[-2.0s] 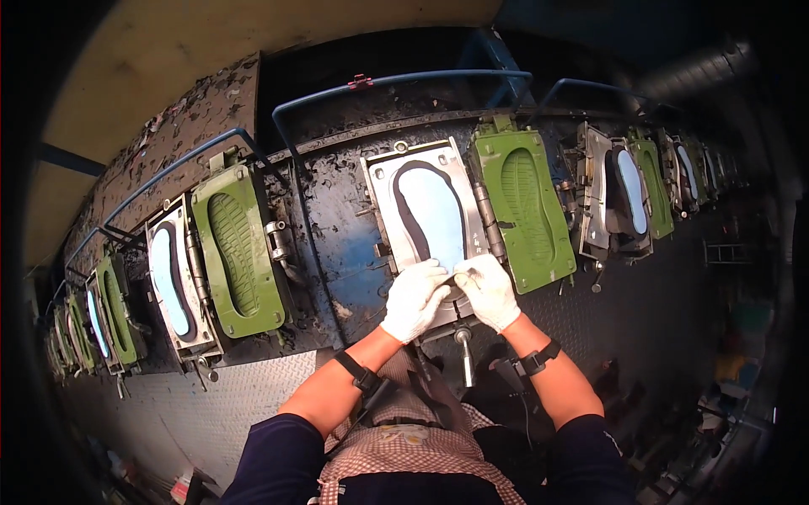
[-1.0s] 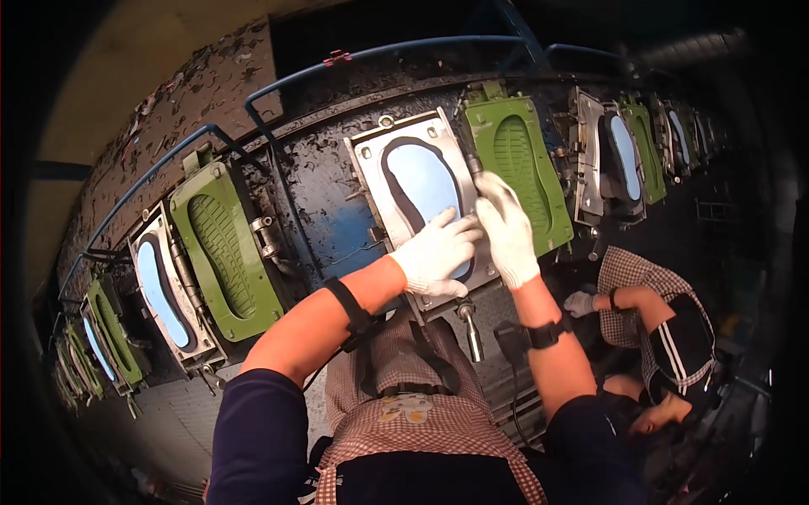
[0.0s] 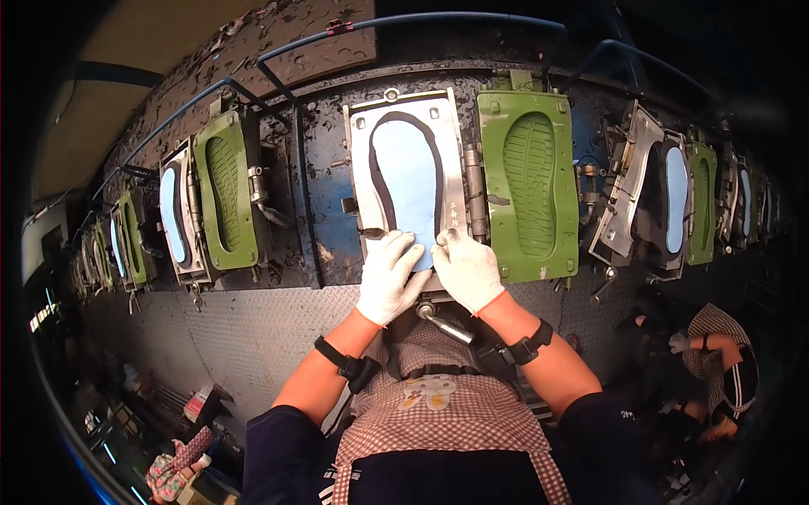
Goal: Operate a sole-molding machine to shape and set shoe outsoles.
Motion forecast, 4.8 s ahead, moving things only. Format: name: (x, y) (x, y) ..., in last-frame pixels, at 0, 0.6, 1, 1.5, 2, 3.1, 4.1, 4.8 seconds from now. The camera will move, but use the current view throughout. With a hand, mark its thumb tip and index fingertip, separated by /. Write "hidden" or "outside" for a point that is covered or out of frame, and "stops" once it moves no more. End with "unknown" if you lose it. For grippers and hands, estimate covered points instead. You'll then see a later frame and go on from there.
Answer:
blue insole with black edge: (407, 187) (413, 185) (405, 204) (409, 204) (406, 194) stops
metal mold lever: (603, 285) (603, 285) (603, 285) (603, 285) (603, 285) (603, 285) (603, 285) (658, 299)
hinged silver mold frame: (626, 187) (626, 187) (626, 187) (626, 187) (626, 187) (633, 202) (655, 201) (655, 201)
left hand: (423, 271)/(419, 246) (426, 271)/(425, 247) (433, 187)/(413, 150) (430, 143)/(409, 133) (419, 141)/(382, 108) (642, 267)/(606, 235) (653, 261)/(664, 245) (659, 268)/(675, 242)
right hand: (437, 248)/(442, 242) (446, 259)/(450, 255) (489, 300)/(493, 296) (554, 333)/(561, 320) (649, 207)/(652, 193) (672, 198)/(676, 178) (655, 161)/(657, 155) (643, 312)/(638, 311)

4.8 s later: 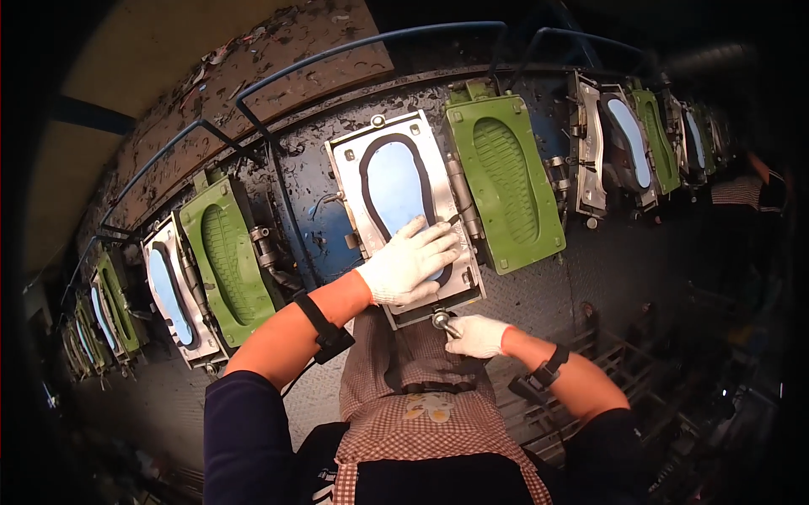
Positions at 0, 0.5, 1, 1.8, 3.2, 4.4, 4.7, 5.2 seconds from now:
left hand: (436, 292)/(456, 251) (325, 204)/(321, 187) (302, 235)/(315, 236) (416, 264)/(406, 236) (542, 204)/(533, 174) (624, 183)/(620, 174) (629, 189)/(627, 181) (631, 204)/(634, 188)
right hand: (450, 344)/(451, 342) (459, 322)/(462, 318) (521, 346)/(514, 340) (513, 267)/(503, 261) (600, 129)/(599, 123) (627, 169)/(626, 169) (629, 177)/(629, 175) (597, 121)/(593, 116)

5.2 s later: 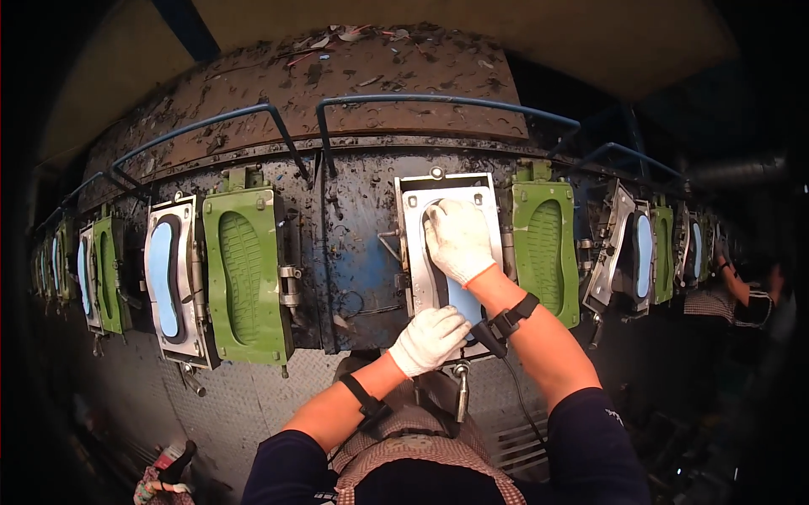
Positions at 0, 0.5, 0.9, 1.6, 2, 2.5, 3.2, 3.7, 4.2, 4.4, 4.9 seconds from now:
blue insole with black edge: (455, 271) (459, 260) (459, 261) (461, 270) (465, 267) (478, 267) stops
metal mold lever: (463, 394) (464, 392) (479, 370) (488, 375) (488, 375) (488, 375) (488, 375) (488, 375) hidden hidden hidden
hinged silver mold frame: (611, 247) (611, 247) (611, 247) (611, 247) (611, 247) (611, 247) (608, 244) (620, 257) (630, 262) stops
left hand: (460, 343)/(468, 325) (460, 340)/(486, 319) (463, 337)/(482, 311) (378, 264)/(367, 252) (387, 267)/(383, 261) (333, 258)/(325, 248) (591, 288)/(569, 268) (621, 307)/(602, 280) (631, 293)/(631, 287) (635, 301)/(635, 293) (632, 307)/(639, 297)
right hand: (431, 222)/(432, 213) (473, 380)/(466, 384) (470, 381)/(478, 377) (443, 215)/(442, 213) (446, 203)/(442, 200) (624, 306)/(624, 300) (622, 231)/(619, 227) (630, 263)/(634, 243) (635, 284)/(633, 284) (637, 282)/(637, 281) (638, 236)/(636, 228)

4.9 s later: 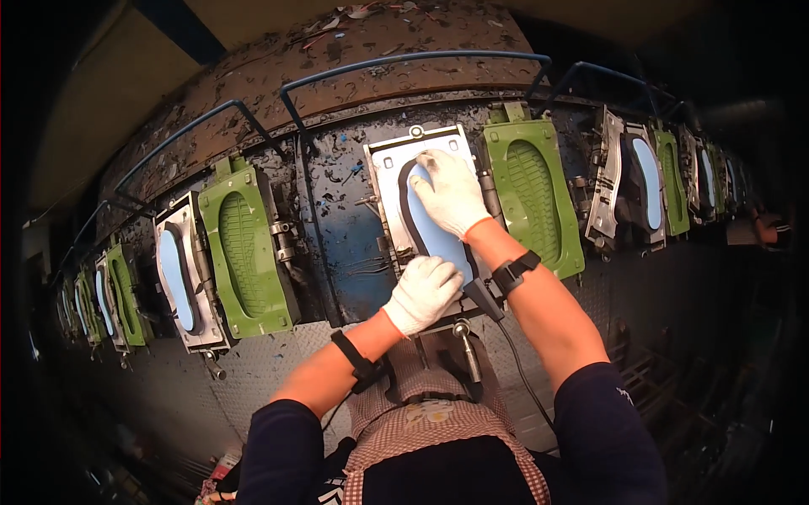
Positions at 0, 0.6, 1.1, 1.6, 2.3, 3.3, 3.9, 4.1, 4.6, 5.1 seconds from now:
blue insole with black edge: (437, 227) (433, 220) (453, 221) stops
blue insole with black edge: (648, 182) (648, 182) (648, 182) (652, 175) (645, 183) (624, 177) (622, 187) (617, 187) (597, 178) (594, 184)
metal mold lever: (469, 355) (471, 333) (491, 326) (501, 331) (501, 331) (501, 331) (501, 331) (501, 331) hidden hidden
hinged silver mold frame: (607, 177) (607, 177) (607, 177) (607, 177) (615, 188) (633, 178) stops
left hand: (451, 294)/(455, 279) (446, 278)/(453, 238) (332, 239)/(344, 245) (337, 232)/(320, 221) (623, 243)/(590, 222) (633, 228)/(637, 213) (639, 236)/(643, 217) (636, 234)/(645, 215) (635, 231)/(648, 215) (556, 153)/(545, 154)
right hand: (419, 181)/(428, 168) (476, 343)/(476, 337) (506, 329)/(504, 307) (626, 176)/(627, 169) (633, 161)/(625, 152) (646, 223)/(644, 222) (617, 157)/(618, 148) (617, 154)/(616, 143) (638, 272)/(638, 280) (648, 266)/(648, 262)

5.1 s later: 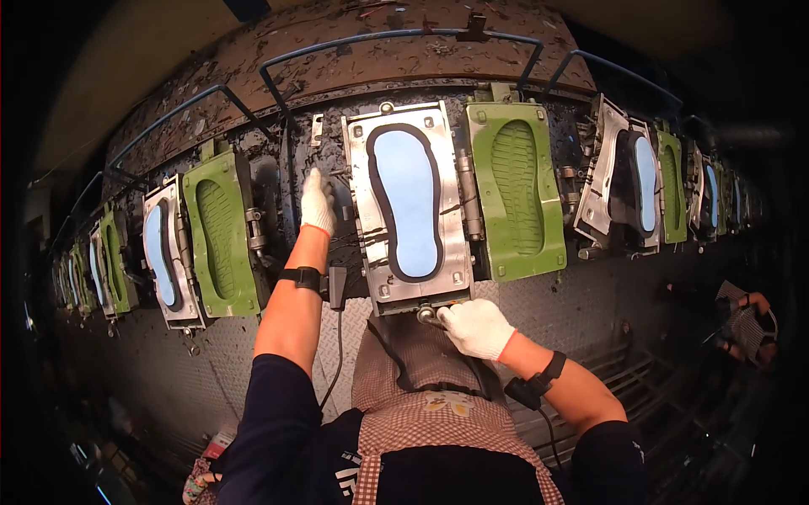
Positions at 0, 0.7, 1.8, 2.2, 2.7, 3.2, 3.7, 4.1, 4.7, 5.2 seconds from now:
blue insole with black edge: (407, 202) (405, 194) (421, 192) (421, 192) (415, 194) (417, 194) (400, 208) (405, 212) (430, 202) (430, 202)
blue insole with black edge: (646, 183) (646, 183) (646, 183) (646, 183) (646, 183) (646, 183) (646, 183) (651, 185) (653, 192) (658, 196)
hinged silver mold frame: (600, 170) (600, 170) (600, 170) (600, 170) (600, 170) (600, 170) (600, 170) (600, 170) (624, 194) (642, 192)
left hand: (316, 170)/(330, 169) (418, 267)/(428, 250) (425, 267)/(439, 247) (428, 270)/(449, 249) (426, 274)/(446, 249) (436, 268)/(447, 230) (421, 147)/(399, 135) (433, 154)/(410, 127) (615, 249)/(588, 224) (629, 243)/(633, 220)
right hand: (448, 327)/(453, 321) (442, 257)/(444, 255) (430, 344)/(435, 340) (439, 273)/(449, 264) (468, 294)/(471, 283) (513, 315)/(514, 305) (585, 325)/(585, 332) (623, 190)/(632, 177) (632, 170)/(629, 165) (634, 204)/(633, 181)

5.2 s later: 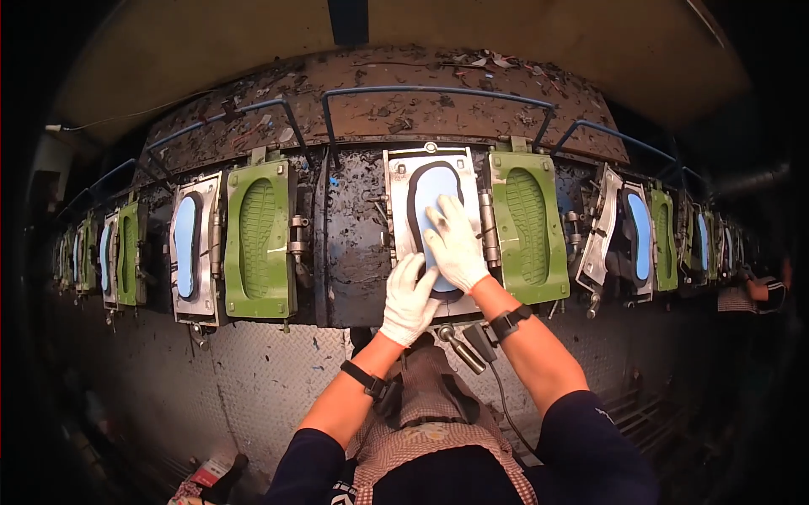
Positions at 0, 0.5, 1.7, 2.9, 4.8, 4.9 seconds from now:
metal mold lever: (464, 352) (464, 352) (462, 333) (472, 328) hidden hidden
left hand: (436, 296)/(425, 265) (441, 299)/(437, 277) (462, 305)/(474, 266) (587, 295)/(588, 272) (626, 287)/(633, 271) (626, 286)/(633, 271)
right hand: (428, 244)/(431, 215) (443, 267)/(445, 250) (468, 348)/(465, 338) (619, 217)/(611, 210) (621, 227)/(622, 209) (620, 225)/(620, 207)

